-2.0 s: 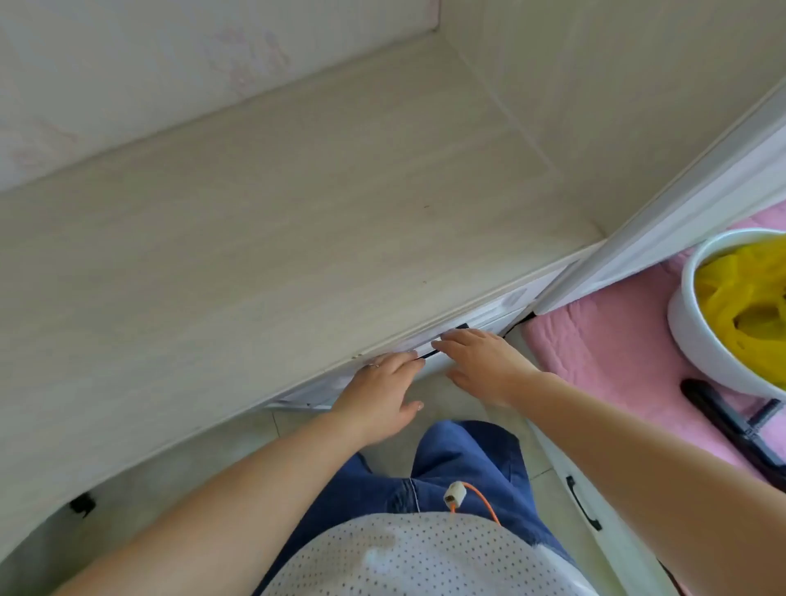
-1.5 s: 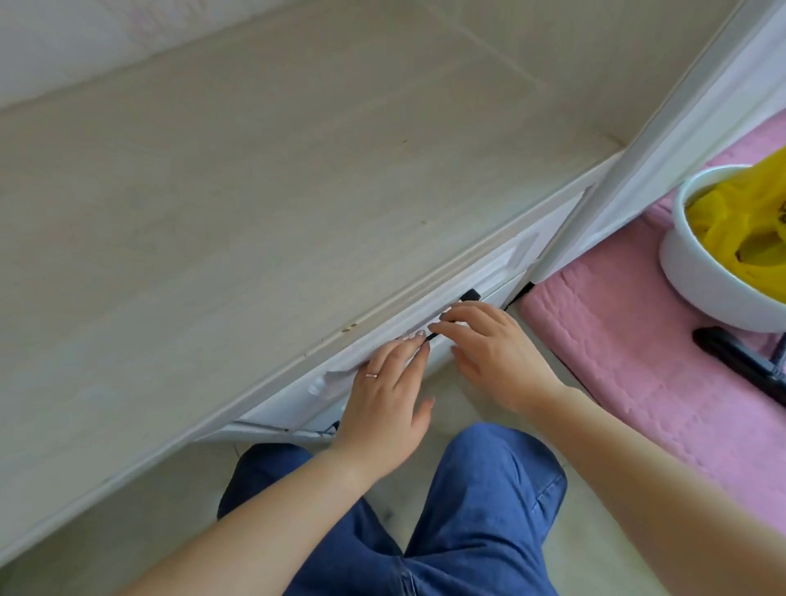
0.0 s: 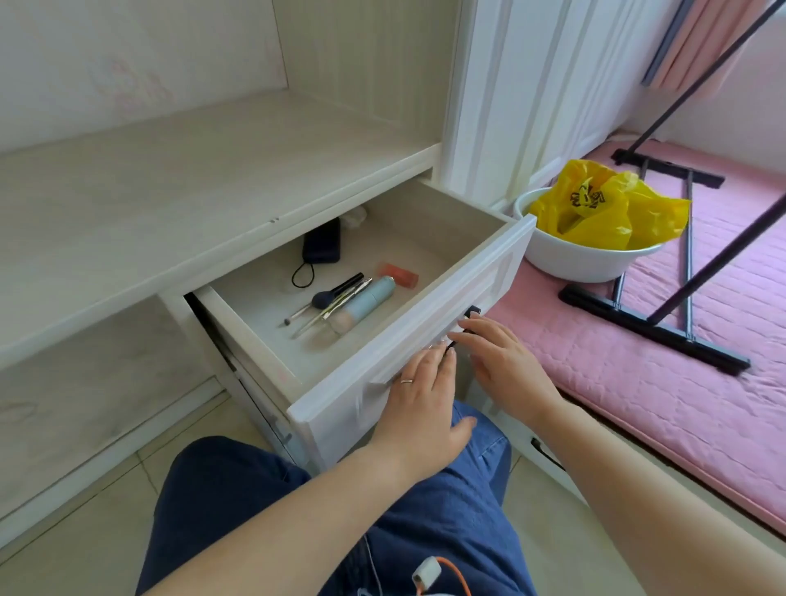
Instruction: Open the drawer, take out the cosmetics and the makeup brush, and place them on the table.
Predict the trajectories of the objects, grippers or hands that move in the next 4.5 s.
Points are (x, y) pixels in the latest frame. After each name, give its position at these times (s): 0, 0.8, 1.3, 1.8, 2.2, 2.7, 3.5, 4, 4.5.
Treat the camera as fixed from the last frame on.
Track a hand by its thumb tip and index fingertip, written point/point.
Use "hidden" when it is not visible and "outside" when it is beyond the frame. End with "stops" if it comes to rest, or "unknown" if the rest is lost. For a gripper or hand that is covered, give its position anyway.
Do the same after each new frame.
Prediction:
white drawer with black handle: (362, 313) (361, 301) (375, 315) (376, 302) stops
light blue cosmetic bottle: (362, 304) (362, 304) (362, 304) (362, 304) (393, 292) (368, 263) outside outside outside
coral pink lip gloss: (398, 275) (398, 275) (398, 275) (398, 275) (408, 268) (413, 233) (15, 143) outside outside
left hand: (478, 408)/(454, 336) (390, 340)/(373, 352) (423, 359)/(418, 344) (399, 307)/(387, 294) (395, 317)/(383, 304) (383, 279)/(370, 260) outside outside outside
right hand: (476, 353)/(454, 333) (415, 304)/(411, 304) (440, 321)/(438, 320) (426, 273)/(415, 255) (421, 289)/(429, 290) (425, 256)/(417, 258) (90, 183)/(68, 164) outside outside

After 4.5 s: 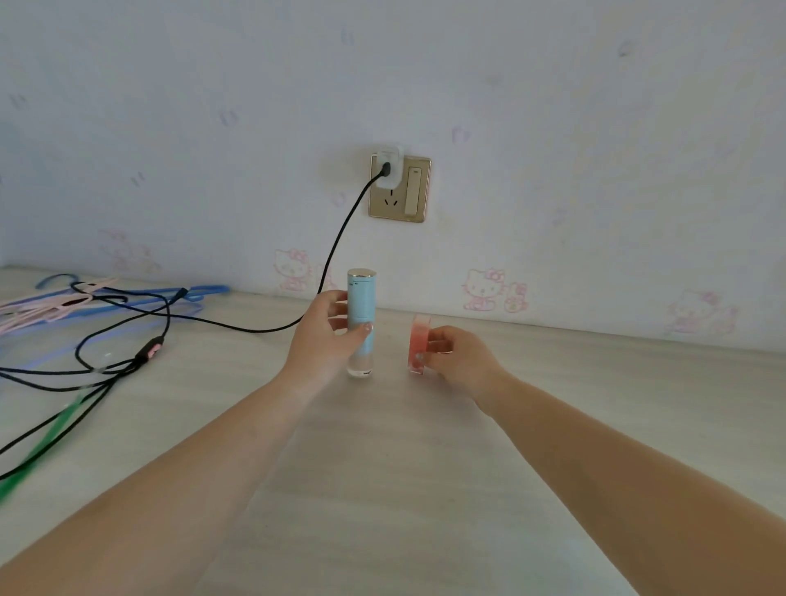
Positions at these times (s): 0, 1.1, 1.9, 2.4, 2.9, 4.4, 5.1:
black powder brush: outside outside outside outside outside outside (511, 398)
slim silver cosmetic tube: outside outside outside outside outside outside (581, 393)
left hand: (370, 322)/(354, 296) (400, 316)/(373, 288) outside outside outside outside (501, 394)/(492, 392)
right hand: (417, 356)/(416, 341) (500, 348)/(503, 315) outside outside outside outside (585, 416)/(588, 411)

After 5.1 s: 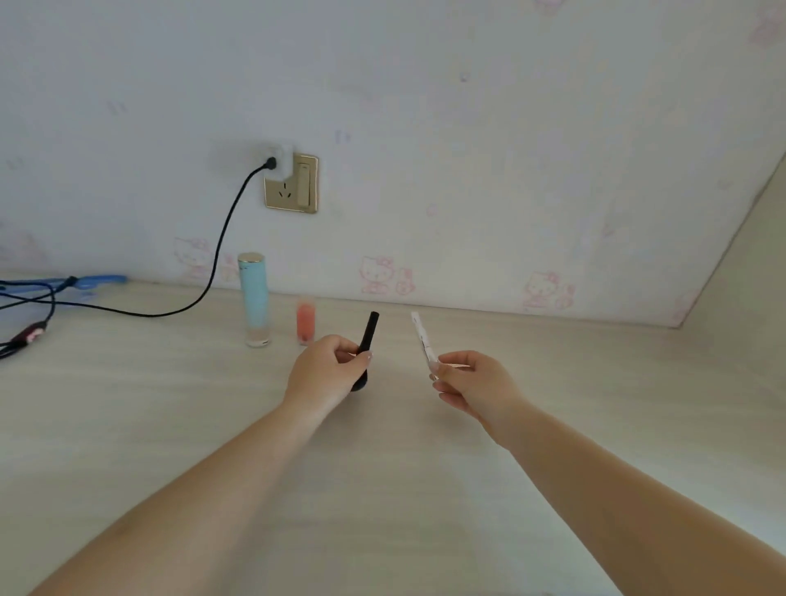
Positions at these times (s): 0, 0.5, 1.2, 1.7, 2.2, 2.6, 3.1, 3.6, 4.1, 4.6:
slim silver cosmetic tube: (425, 344) (406, 333) (395, 340) stops
left hand: (368, 352)/(362, 352) (356, 340)/(349, 344) (357, 341)/(346, 337) (406, 340)/(396, 330) (682, 438)/(681, 423) outside outside outside outside outside
right hand: (428, 363)/(435, 361) (411, 349)/(418, 347) (402, 355)/(409, 356) (450, 348)/(451, 340) (735, 450)/(744, 442) outside outside outside outside outside

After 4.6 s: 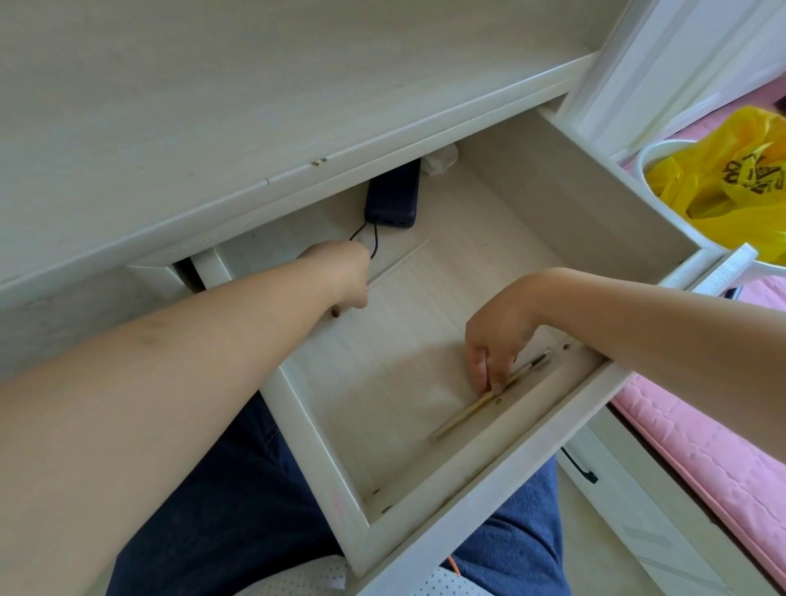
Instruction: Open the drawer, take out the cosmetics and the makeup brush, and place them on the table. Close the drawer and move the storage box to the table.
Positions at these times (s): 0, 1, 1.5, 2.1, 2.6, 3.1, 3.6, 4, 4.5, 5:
white drawer with black handle: (448, 338) (448, 338) (448, 338) (448, 338) (448, 338) (448, 338) (448, 338) (448, 338) (467, 365) (447, 331)
thin pale eyeshadow brush: (381, 275) outside outside outside outside outside outside stops
thin gold makeup brush: (494, 393) outside outside outside outside stops
left hand: (350, 291)/(352, 293) (169, 83)/(169, 67) outside outside outside outside (264, 204)/(283, 176) (554, 435)/(577, 384) (554, 485)/(603, 430) (508, 416)/(554, 369)
right hand: (493, 393)/(476, 397) (234, 43)/(217, 21) outside outside outside outside (359, 269)/(348, 236) (573, 444)/(549, 389) (599, 424)/(567, 355) (551, 370)/(518, 316)

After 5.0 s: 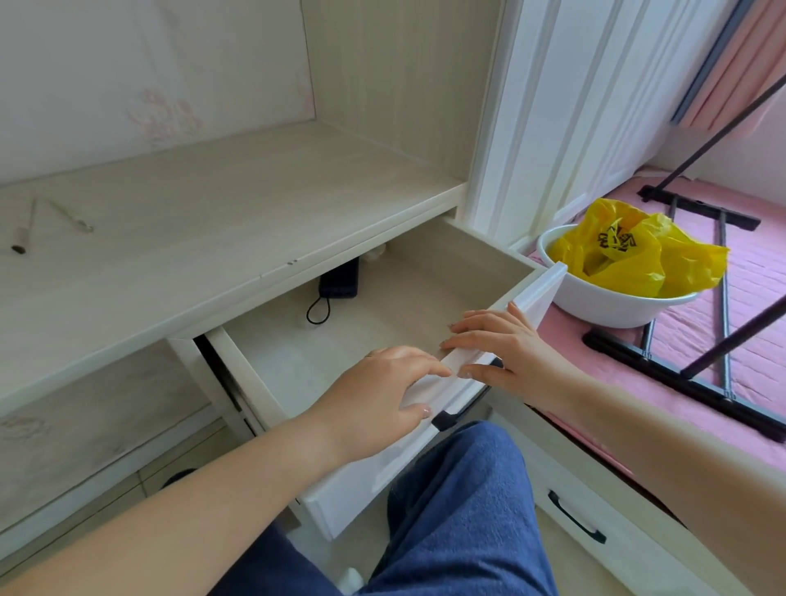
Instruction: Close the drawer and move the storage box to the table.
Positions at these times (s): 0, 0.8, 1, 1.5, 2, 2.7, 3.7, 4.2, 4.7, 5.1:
white drawer with black handle: (383, 350) (359, 329) (358, 312) (346, 308) (331, 303) (316, 292) (316, 292) (316, 292) (316, 292) hidden
left hand: (434, 402)/(458, 364) (358, 328)/(352, 239) (338, 314)/(312, 215) (297, 301)/(259, 229) (281, 293)/(259, 229) (286, 263)/(276, 224) (57, 69)/(45, 48) outside unknown
right hand: (460, 367)/(438, 341) (382, 306)/(365, 238) (363, 294)/(342, 219) (341, 275)/(337, 217) (345, 275)/(344, 223) (327, 251)/(324, 208) (87, 63)/(64, 16) outside unknown

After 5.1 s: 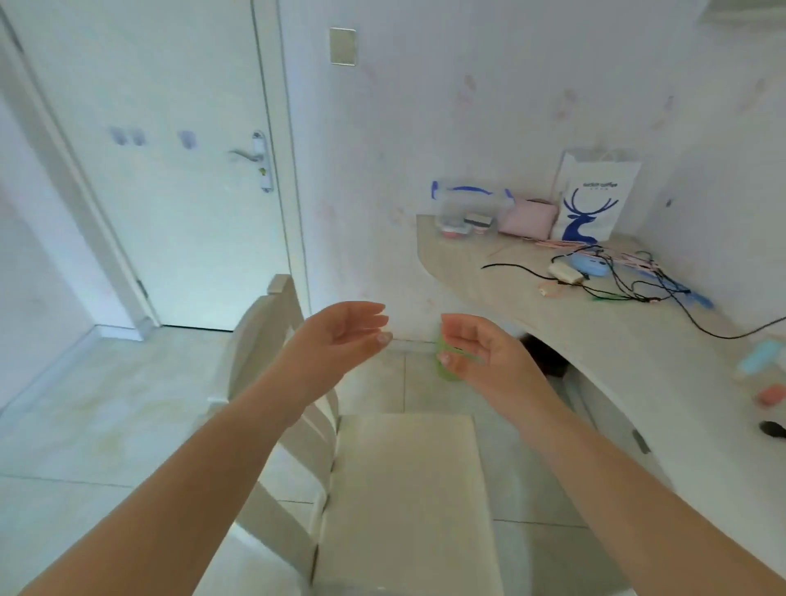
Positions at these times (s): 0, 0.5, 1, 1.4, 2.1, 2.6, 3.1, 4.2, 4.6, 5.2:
clear storage box with blue handle: (470, 210) (470, 210) (470, 210) (470, 210) (470, 210) (470, 210) (466, 209) (461, 221) (448, 226) (359, 232)
left hand: (389, 337)/(389, 309) outside/(7, 266) (19, 244)/(22, 231) (138, 179)/(144, 172) (305, 156)/(313, 153) (395, 170)/(401, 170) (438, 182)/(434, 192) (429, 183)/(426, 188) (417, 181)/(415, 185) (333, 181)/(349, 178)
right hand: (434, 355)/(438, 319) (61, 289)/(67, 252) (54, 246)/(57, 220) (155, 186)/(161, 171) (321, 170)/(331, 160) (413, 178)/(422, 169) (481, 181)/(491, 175) (488, 198)/(503, 205) (468, 202)/(486, 206) (349, 206)/(367, 207)

